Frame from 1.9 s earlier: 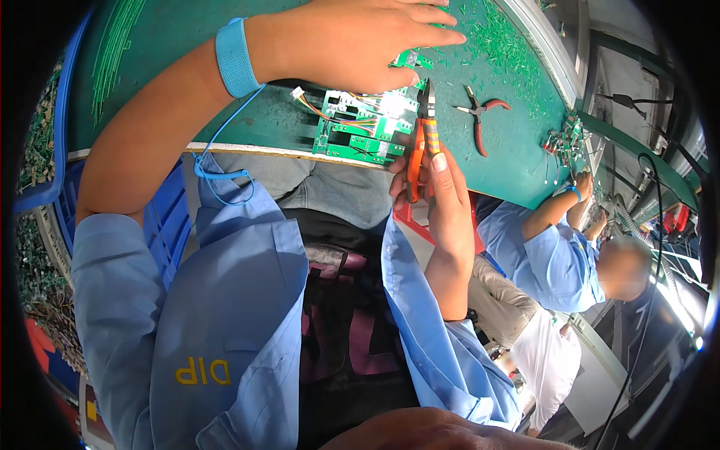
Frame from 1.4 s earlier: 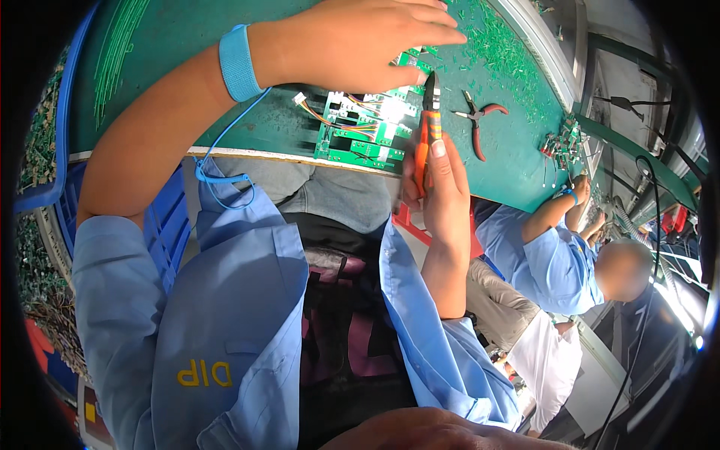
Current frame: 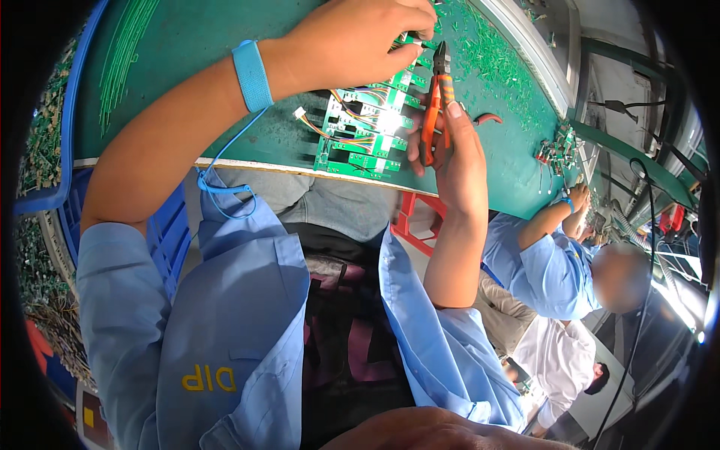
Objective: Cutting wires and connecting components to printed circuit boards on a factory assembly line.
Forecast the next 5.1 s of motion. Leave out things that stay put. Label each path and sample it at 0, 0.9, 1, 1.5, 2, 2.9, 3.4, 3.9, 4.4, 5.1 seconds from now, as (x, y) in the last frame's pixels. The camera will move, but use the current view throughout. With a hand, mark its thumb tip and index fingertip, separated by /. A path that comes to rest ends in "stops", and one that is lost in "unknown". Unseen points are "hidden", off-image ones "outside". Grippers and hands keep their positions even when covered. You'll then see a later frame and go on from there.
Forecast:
green circuit board panel with wires: (374, 110) (374, 110) (374, 110) (374, 110) (374, 110) (372, 72) (338, 37) (373, 63) (387, 69) (414, 84)
orange-handled cutting pliers: (439, 99) (441, 84) (440, 85) (445, 74) (449, 48) (445, 87) (465, 83) stops
left hand: (412, 51)/(423, 45) (411, 43)/(426, 34) (411, 44)/(426, 33) (417, 43)/(440, 21) (410, 44)/(430, 7) outside outside (229, 64)/(238, 46) (347, 169)/(388, 84) (341, 58)/outside
right hand: (453, 102)/(420, 100) (460, 80)/(424, 92) (462, 79)/(423, 89) (455, 74)/(425, 84) (470, 38)/(429, 51) (449, 97)/(485, 93) (360, 142)/(370, 134) (354, 85)/(404, 46) (418, 127)/(440, 89) (400, 1)/outside

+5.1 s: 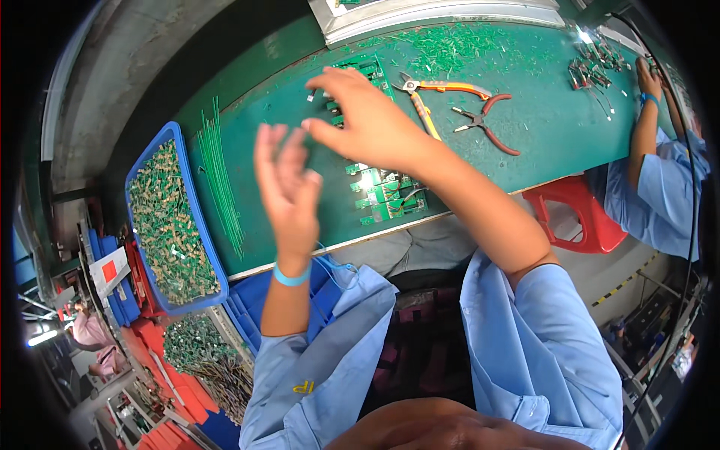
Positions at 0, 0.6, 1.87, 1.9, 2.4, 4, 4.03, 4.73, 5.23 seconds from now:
red-handled needle-nose pliers: (485, 120) (485, 120) (485, 120) (485, 120) (486, 124) (423, 63) (422, 63) (405, 64) (432, 94)
left hand: (321, 175)/(269, 127) (388, 94)/(351, 59) (406, 122)/(378, 67) (404, 126)/(371, 73) (412, 138)/(368, 78) (409, 135)/(369, 80) (409, 136)/(369, 81) (410, 134)/(370, 79) (402, 128)/(374, 87)
right hand: (317, 115)/(316, 82) (432, 135)/(423, 108) (308, 211)/(299, 175) (311, 213)/(300, 177) (504, 146)/(494, 108) (418, 67)/(441, 84) (416, 66)/(440, 83) (403, 69)/(440, 72) (430, 95)/(459, 113)

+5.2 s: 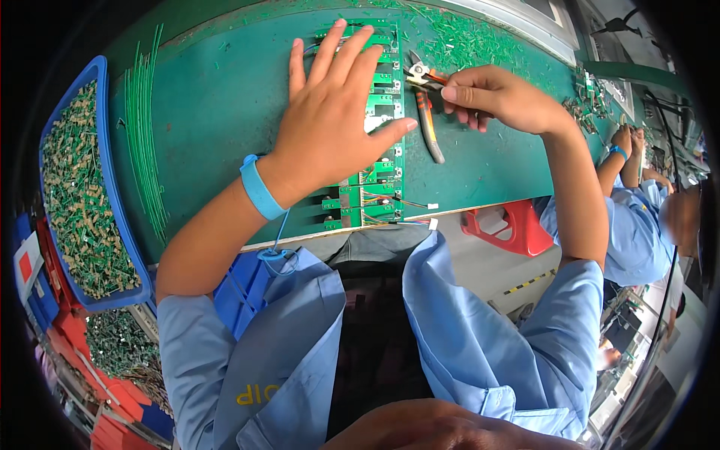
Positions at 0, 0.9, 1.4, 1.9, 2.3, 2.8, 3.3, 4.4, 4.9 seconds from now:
red-handled needle-nose pliers: (439, 85) (425, 86) (429, 129) (440, 173) (426, 177) (430, 210) (463, 196) (533, 157) (533, 157)
left hand: (396, 114)/(381, 57) (378, 113)/(384, 99) (398, 209)/(391, 133) (398, 233)/(391, 139) (387, 219)/(385, 156) (388, 214)/(389, 153) (384, 209)/(387, 147) (407, 204)/(399, 113) (384, 116)/(378, 54)
right hand: (442, 89)/(461, 116) (436, 93)/(467, 115) (430, 131)/(450, 160) (442, 161)/(455, 181) (427, 170)/(445, 181) (431, 203)/(442, 214) (471, 193)/(474, 192) (409, 181)/(417, 198) (391, 61)/(396, 83)

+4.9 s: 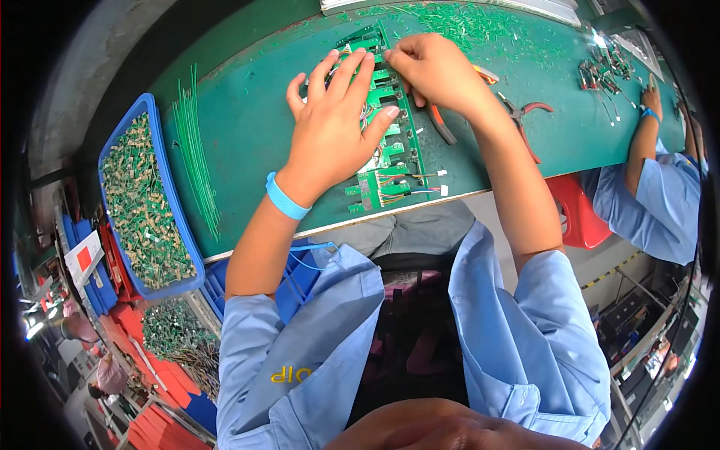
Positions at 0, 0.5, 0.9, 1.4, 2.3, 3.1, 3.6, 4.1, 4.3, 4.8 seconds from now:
long narrow circuit board strip: hidden (409, 111) (412, 111) (428, 48) outside outside outside outside outside outside
short green circuit board end piece: hidden hidden (344, 34) (341, 31) outside outside outside hidden hidden hidden
left hand: (390, 109)/(371, 57) (375, 80)/(356, 50) (344, 62)/(343, 50) (323, 47)/(325, 28) outside outside outside (361, 16)/(362, 4) outside outside
right hand: (386, 60)/(400, 78) (388, 41)/(397, 57) (372, 36)/(388, 42) outside (399, 8)/(405, 5) outside outside outside outside outside

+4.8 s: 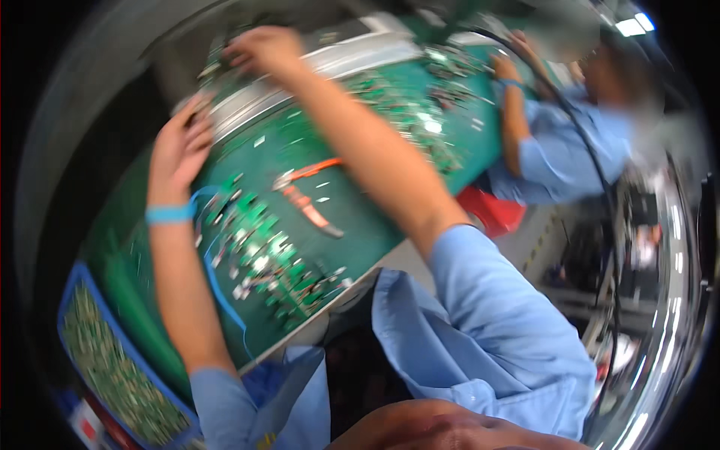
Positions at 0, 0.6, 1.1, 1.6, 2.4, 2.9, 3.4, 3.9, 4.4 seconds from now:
long narrow circuit board strip: (214, 67) (227, 61) (222, 80) hidden hidden hidden hidden hidden hidden
tiny green circuit board fragment: (321, 267) (321, 267) (321, 267) (321, 267) (321, 267) (318, 200) (318, 129) (321, 65) hidden
left hand: (191, 105)/(204, 100) (201, 105)/(224, 105) (211, 92)/(237, 85) (72, 214)/(92, 188) (158, 376)/(152, 371) (256, 422)/(248, 413) (295, 348)/(301, 324) (238, 200)/(219, 175) (230, 192)/(228, 177)
right hand: (235, 45)/(235, 45) (248, 40)/(240, 46) (230, 58)/(221, 61) (252, 120)/(243, 104) (335, 265)/(324, 250) (364, 168)/(360, 138) (355, 168)/(352, 143) (322, 76)/(319, 51) (332, 204)/(314, 163)

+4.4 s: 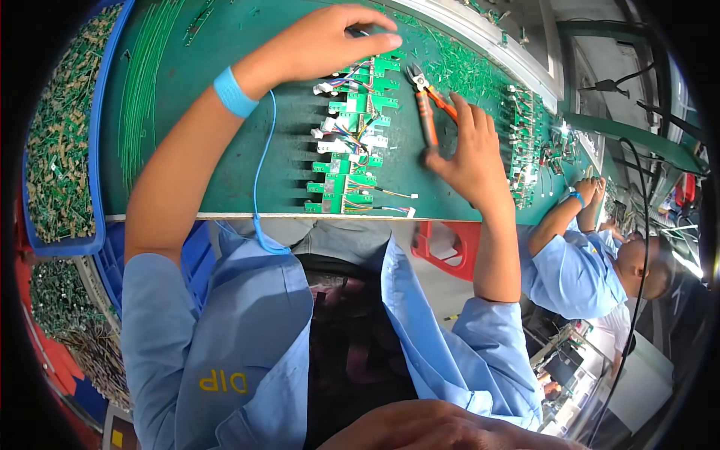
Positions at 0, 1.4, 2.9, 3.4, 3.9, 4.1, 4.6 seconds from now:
orange-handled cutting pliers: (432, 103) (503, 82) (434, 138) (427, 142) (445, 161) (429, 179) (511, 137)
left hand: (393, 48)/(392, 37) (384, 108)/(390, 73) (382, 106)/(395, 60) (374, 108)/(384, 68) (343, 113)/(351, 79) (315, 181)/(323, 140) (355, 192)/(374, 133)
right hand: (428, 141)/(453, 103) (513, 110)/(511, 81) (462, 152)/(454, 119) (460, 158)/(455, 133) (482, 183)/(472, 145) (465, 195)/(450, 156) (519, 171)/(524, 143)

